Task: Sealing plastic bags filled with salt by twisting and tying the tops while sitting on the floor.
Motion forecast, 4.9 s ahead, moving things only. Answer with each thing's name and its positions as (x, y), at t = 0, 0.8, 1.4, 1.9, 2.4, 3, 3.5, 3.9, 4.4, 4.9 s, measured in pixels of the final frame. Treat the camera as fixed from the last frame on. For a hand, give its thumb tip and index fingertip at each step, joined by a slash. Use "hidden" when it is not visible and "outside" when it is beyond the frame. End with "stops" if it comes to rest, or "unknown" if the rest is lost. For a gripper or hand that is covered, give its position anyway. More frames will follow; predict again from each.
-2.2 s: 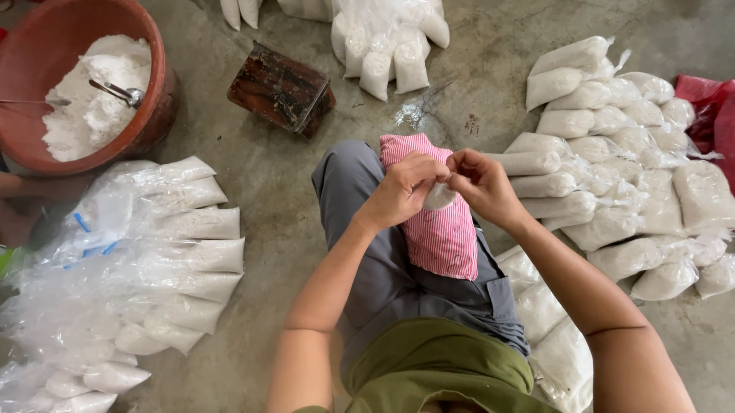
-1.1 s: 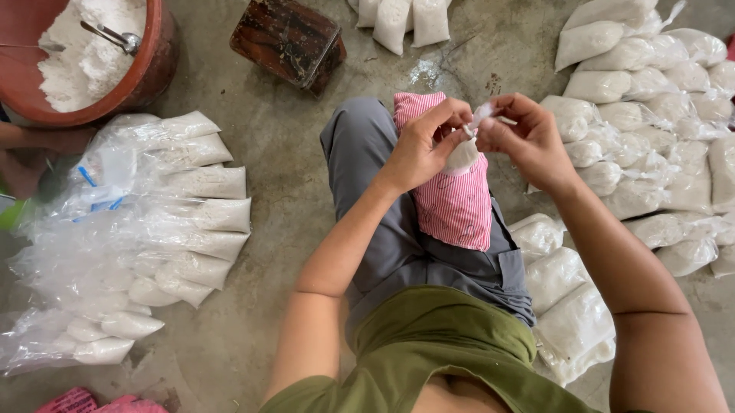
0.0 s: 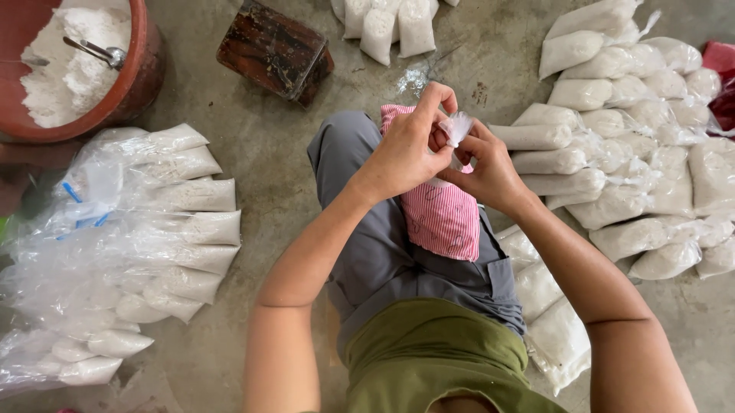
clear plastic bag of salt: (457, 158) (431, 154) (441, 127) (493, 98) (473, 134) (465, 140) (447, 141) (436, 146) (444, 139) (561, 191)
left hand: (446, 151)/(454, 111) (442, 116)/(426, 82) (435, 100)/(408, 98) (495, 146)/(466, 107) (484, 171)/(457, 122) (469, 131)/(449, 136) (445, 151)/(435, 121) (431, 140)/(424, 105) (442, 155)/(424, 126) (547, 232)/(541, 198)
right hand: (426, 169)/(461, 165) (421, 201)/(432, 135) (451, 104)/(442, 126) (468, 157)/(475, 117) (456, 207)/(474, 140) (487, 126)/(474, 149) (464, 138)/(458, 128) (453, 124)/(449, 121) (453, 142)/(446, 157) (547, 211)/(566, 189)

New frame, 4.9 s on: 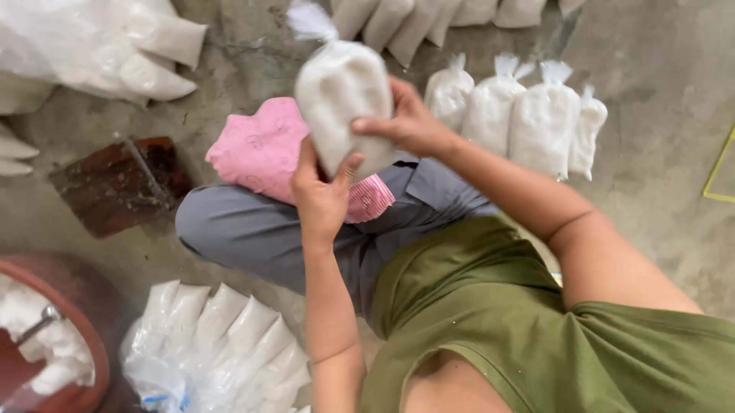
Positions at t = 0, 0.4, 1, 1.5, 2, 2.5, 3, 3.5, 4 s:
clear plastic bag of salt: (345, 107) (629, 100) outside hidden hidden hidden hidden hidden hidden
clear plastic bag of salt: outside outside outside outside outside (195, 79) (268, 231) (249, 235) (260, 219)
left hand: (365, 157)/(335, 134) (275, 161)/(263, 142) (158, 203)/(133, 202) (155, 207)/(136, 209) (164, 209)/(151, 212) (245, 196)/(149, 185) (297, 241)/(248, 200) (272, 247)/(218, 235) (259, 221)/(250, 233)
right hand: (359, 128)/(354, 91) (644, 88)/(649, 78) outside outside outside (207, 40)/(193, 30) (260, 243)/(243, 244) (239, 223)/(235, 214) (231, 188)/(249, 181)

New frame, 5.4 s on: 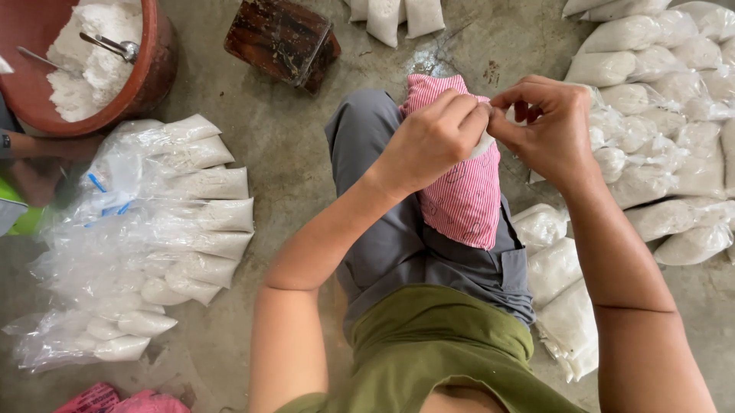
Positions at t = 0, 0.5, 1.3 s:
left hand: (474, 113)/(480, 110) (475, 122)/(476, 126) (466, 112)/(464, 115)
right hand: (491, 115)/(495, 112) (497, 132)/(499, 128) (486, 113)/(486, 110)

